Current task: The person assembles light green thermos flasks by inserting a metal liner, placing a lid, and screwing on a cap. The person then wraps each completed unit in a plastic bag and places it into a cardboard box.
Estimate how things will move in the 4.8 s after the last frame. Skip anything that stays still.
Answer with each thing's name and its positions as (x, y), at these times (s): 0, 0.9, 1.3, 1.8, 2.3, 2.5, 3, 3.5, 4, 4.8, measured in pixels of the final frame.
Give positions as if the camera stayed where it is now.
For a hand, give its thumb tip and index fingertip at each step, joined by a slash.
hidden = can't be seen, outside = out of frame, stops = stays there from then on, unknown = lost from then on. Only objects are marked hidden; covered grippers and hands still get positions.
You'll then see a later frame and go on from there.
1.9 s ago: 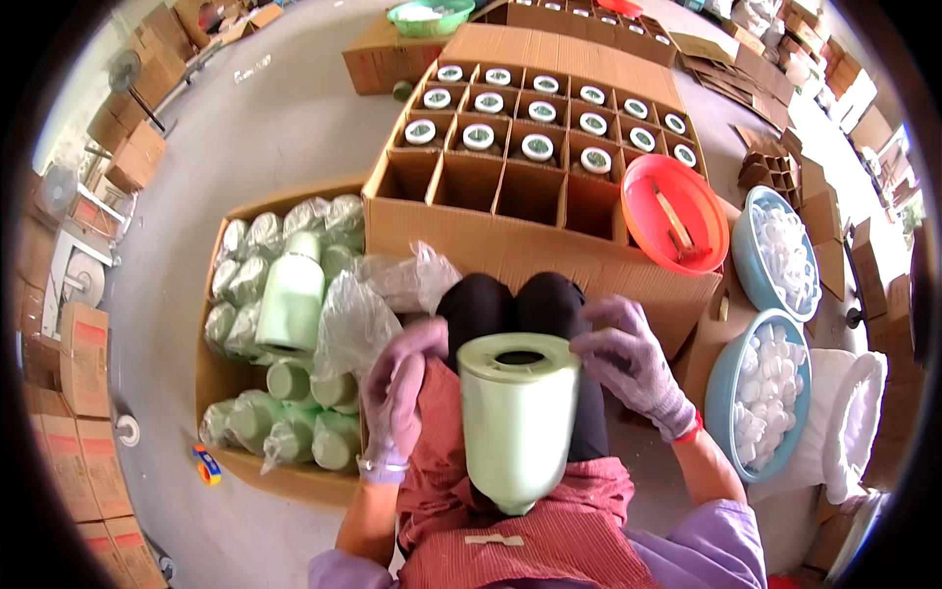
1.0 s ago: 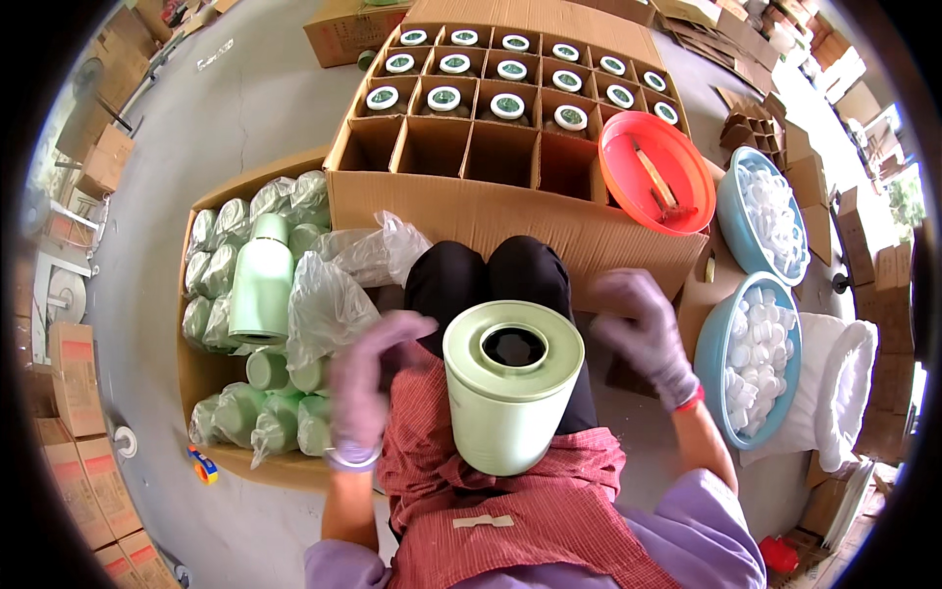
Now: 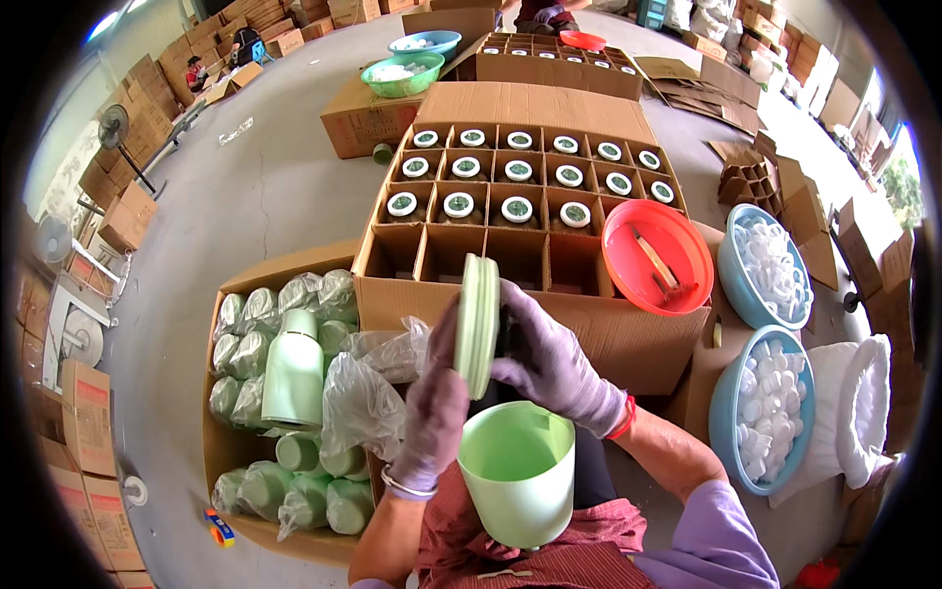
light green thermos body: (518, 479) (518, 479) (518, 479) (518, 479) (448, 534) (423, 516) (415, 486) (520, 485) (530, 485) (540, 513)
green thermos base lid with black center: (477, 325) (526, 269) (526, 269) (526, 269) (526, 269) (526, 269) (526, 269) (514, 267) (503, 320) (519, 473)
shiny silver thermos liner: (517, 211) (522, 211) (467, 204) (474, 360) (467, 483) (466, 515) (456, 480) (513, 462) (524, 464) hidden
left hand: (457, 376)/(464, 313) (506, 401)/(518, 365) (400, 260)/(446, 241) (412, 337)/(417, 289) (390, 527)/(377, 488) (384, 522)/(376, 491) (379, 499)/(377, 476) (513, 465)/(490, 443) (531, 379)/(520, 324) (520, 500)/(506, 449)
right hand: (490, 364)/(480, 305) (515, 222)/(505, 202) (512, 204)/(494, 151) (595, 416)/(570, 349) (543, 571)/(516, 528) (515, 571)/(454, 481) (478, 539)/(473, 447) (538, 291)/(515, 272) (494, 339)/(487, 291) (501, 454)/(481, 421)

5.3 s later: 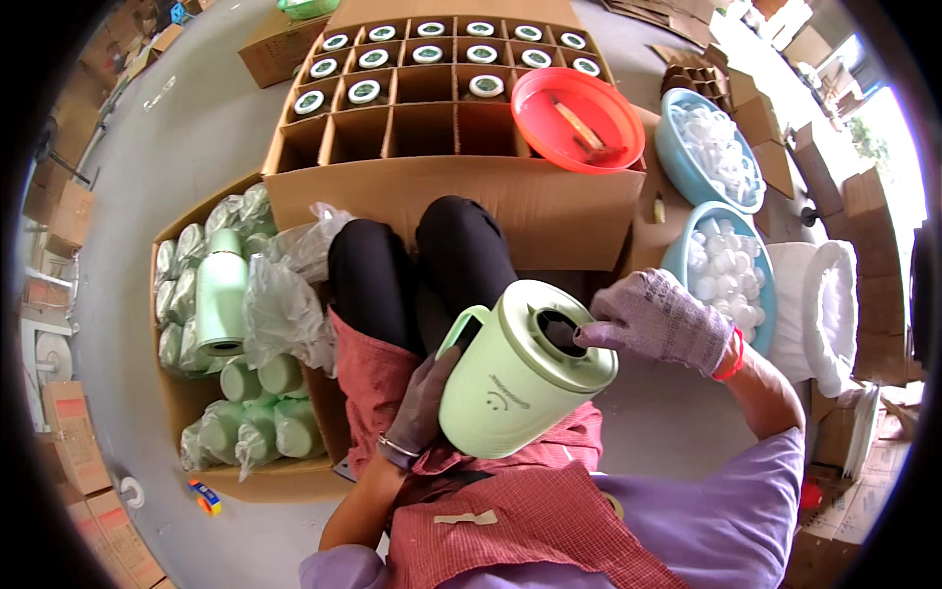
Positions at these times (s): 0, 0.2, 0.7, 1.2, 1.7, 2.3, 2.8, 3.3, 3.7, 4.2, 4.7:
light green thermos body: (512, 380) (508, 414) (514, 332) (519, 284) (455, 253) (372, 296) (374, 286) (399, 307) (449, 360) (471, 366) (376, 264)
green thermos base lid with black center: (558, 334) (555, 403) (591, 317) (551, 273) (513, 234) (400, 267) (406, 257) (441, 272) (459, 299) (478, 322) hidden
red two-pronged tool: (603, 152) (603, 152) (603, 152) (603, 152) (603, 152) (590, 154) (549, 165) (473, 242) (514, 112) (587, 133) (587, 133)
left hand: (452, 354)/(467, 348) (470, 355)/(495, 360) (450, 319)/(446, 287) (511, 307)/(515, 281) (353, 246)/(363, 231) (301, 289)/(299, 262) (304, 243)/(328, 251) (332, 287)/(338, 282) (372, 378)/(369, 315) (405, 371)/(404, 305) (332, 328)/(356, 309)
right hand: (569, 354)/(595, 314) (591, 443)/(538, 362) (585, 291)/(552, 224) (579, 229)/(534, 222) (541, 174)/(526, 152) (598, 161)/(586, 150) (541, 175)/(529, 170) (474, 270)/(472, 234) (522, 133)/(530, 116) (693, 180)/(697, 179) (722, 254)/(724, 226)

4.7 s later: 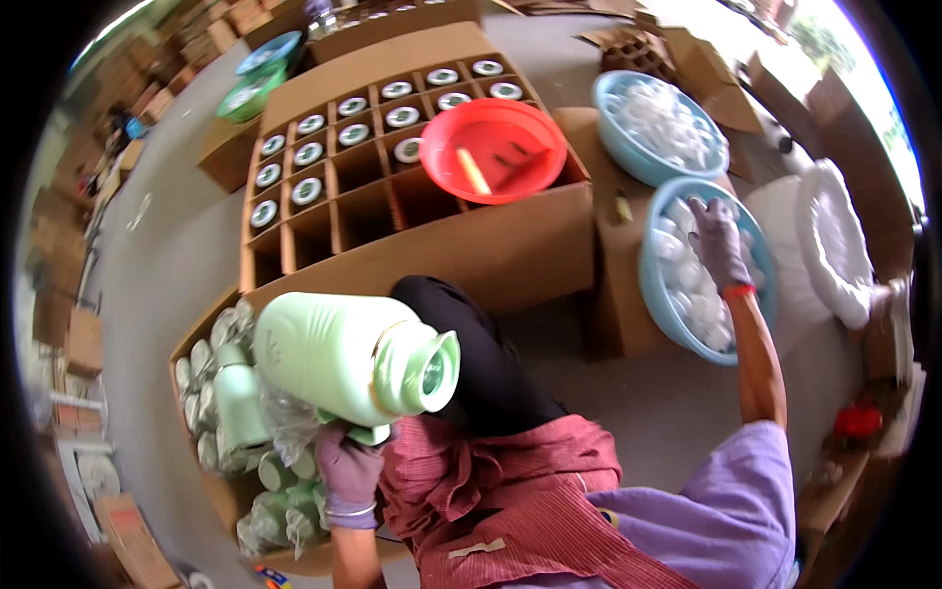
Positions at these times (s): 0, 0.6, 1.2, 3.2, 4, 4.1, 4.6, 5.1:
light green thermos body: (350, 358) (332, 355) (331, 357) (434, 433) (434, 433) (434, 433) (453, 459) (466, 459)
white plastic stopper: (709, 215) (624, 247) (367, 340) (379, 362) (379, 362) (379, 362) hidden hidden
light green thermos body: (241, 405) (241, 405) (241, 405) (264, 492) (242, 374) (228, 374) stops
light green cup cap: (231, 356) (231, 356) (231, 356) (237, 437) (352, 276) (375, 277) (406, 400) (436, 396)
left hand: (331, 419)/(348, 397) (360, 417)/(369, 401) (334, 428)/(351, 411) (224, 515)/(237, 512) (229, 412)/(235, 416) (237, 411)/(229, 410) (409, 459)/(408, 417) (440, 488)/(460, 459)
right hand: (699, 233)/(692, 203) (372, 388)/(364, 288) (392, 411)/(358, 314) (262, 427)/(242, 466) (373, 289)/(367, 216) (386, 295)/(378, 217) (425, 419)/(374, 371) (447, 411)/(408, 344)

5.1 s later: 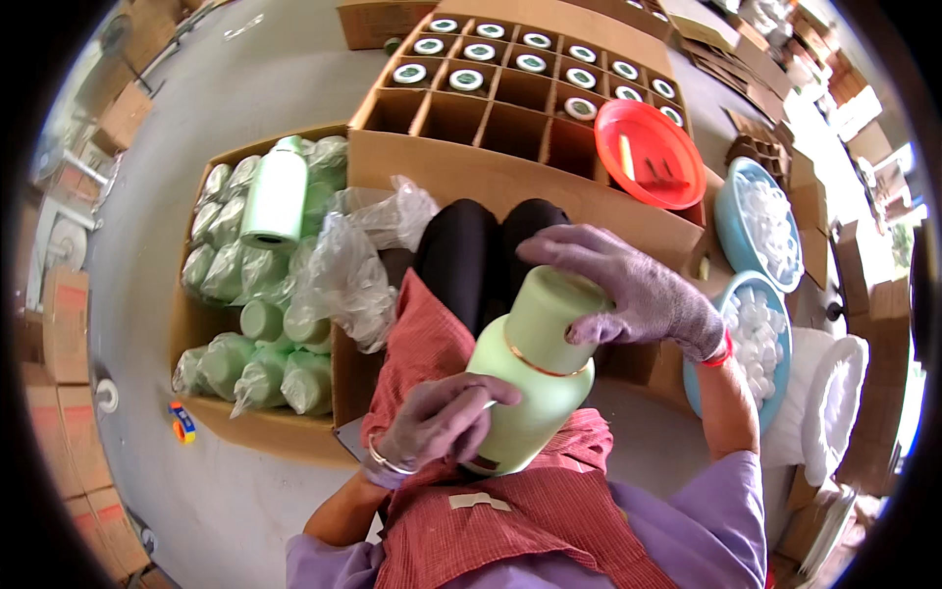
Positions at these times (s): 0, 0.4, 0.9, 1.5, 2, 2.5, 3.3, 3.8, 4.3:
light green thermos body: (523, 395) (496, 378) (499, 379) (499, 379) (504, 360) (311, 395) (231, 298) (235, 314) hidden
light green cup cap: (558, 315) (499, 286) (504, 289) (504, 289) (505, 280) (219, 397) (222, 284) (230, 306) hidden
clear plastic bag: (347, 280) (338, 283) (354, 159) (478, 233) (511, 344) (305, 400) (225, 296) (232, 314) hidden
light green cup cap: (262, 318) (262, 318) (262, 318) (262, 318) (262, 318) (262, 318) (262, 318) (262, 318) (218, 314)
left hand: (490, 412)/(523, 391) (347, 326)/(338, 307) (304, 198)/(322, 183) (447, 299)/(447, 282) (423, 398)/(415, 362) (328, 447)/(334, 436) (252, 321)/(247, 328) (262, 332)/(248, 340) (232, 317)/(203, 318)
right hand: (554, 336)/(539, 257) (497, 267)/(487, 235) (444, 223)/(449, 148) (586, 279)/(592, 253) (557, 458)/(552, 450) (418, 402)/(397, 386) (421, 339)/(407, 320) stops

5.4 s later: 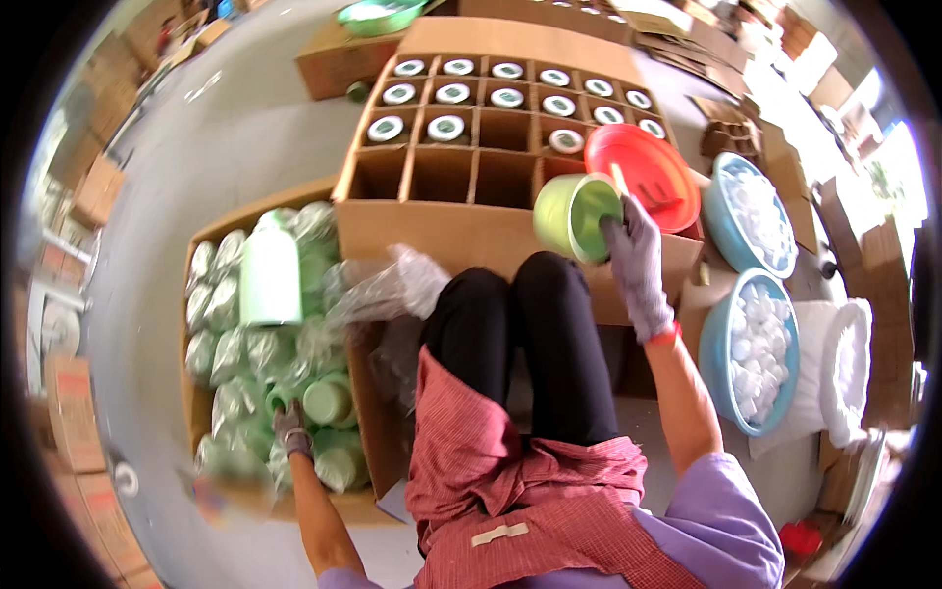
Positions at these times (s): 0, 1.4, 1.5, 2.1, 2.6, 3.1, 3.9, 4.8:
light green cup cap: (577, 216) (638, 149) stops
light green thermos body: (286, 401) (541, 360) (522, 332) (467, 257) (479, 257) (510, 241) (479, 236) (539, 434)
small knife with pale handle: (620, 180) (620, 367) (618, 373) (558, 374) (557, 445) (545, 435) hidden (639, 196)
left hand: (294, 398)/(282, 407) (563, 426)/(578, 317) (573, 411)/(595, 318) (549, 351)/(565, 320) (560, 364)/(511, 319) (563, 314)/(529, 285) (526, 305)/(504, 249) (484, 360)/(482, 333)
right hand: (608, 223)/(598, 201) (651, 391)/(645, 351) (655, 398)/(657, 364) (600, 406)/(587, 372) (559, 424)/(531, 447) (570, 376)/(560, 404) (563, 371)/(565, 367) (516, 433)/(515, 406)

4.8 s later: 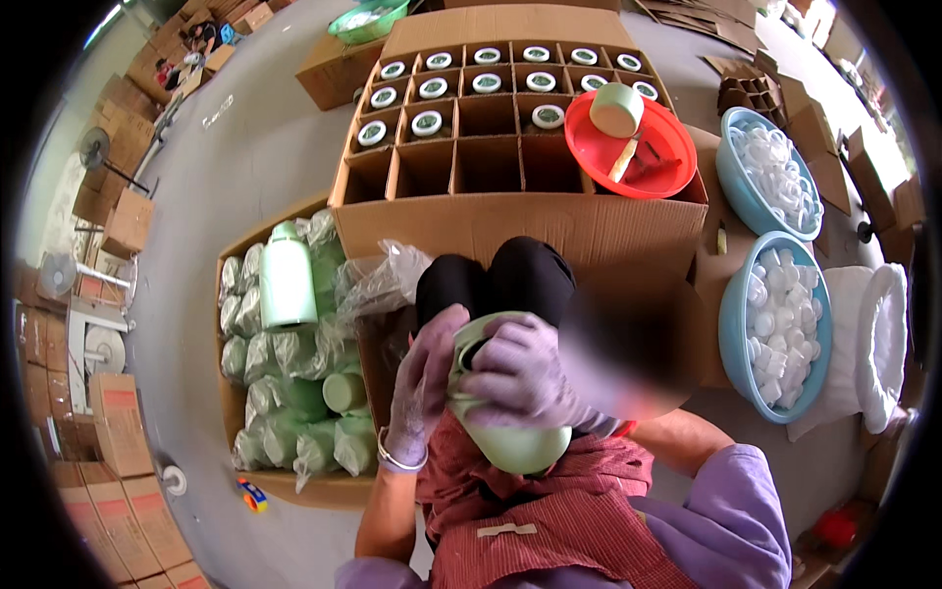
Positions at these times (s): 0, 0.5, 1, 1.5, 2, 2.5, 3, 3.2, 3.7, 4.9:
light green thermos body: (515, 415) (508, 388) (508, 388) (508, 388) (508, 388) (508, 388) (508, 388) (508, 388) (433, 460) (512, 403)
green thermos base lid with black center: (493, 358) (507, 319) (428, 249) (412, 211) (419, 195) (458, 166) stops
shiny silver thermos liner: (425, 124) (425, 124) (425, 124) (425, 124) (425, 124) (422, 115) (428, 213) (441, 276) (517, 467) hidden
left hand: (446, 344)/(454, 318) (357, 387)/(402, 376) (378, 261)/(414, 235) (437, 276)/(402, 227) (384, 208)/(411, 198) (420, 202)/(404, 195) (355, 204)/(404, 172) (400, 262)/(405, 214) (395, 455)/(395, 428) (512, 370)/(495, 357)
right hand: (473, 414)/(471, 387) (582, 320)/(573, 282) (450, 290)/(406, 237) (422, 222)/(421, 160) (439, 124)/(439, 148) (418, 113)/(414, 81) (473, 332)/(447, 215) (570, 337)/(544, 265) (503, 501)/(465, 427) (468, 172)/(425, 167)

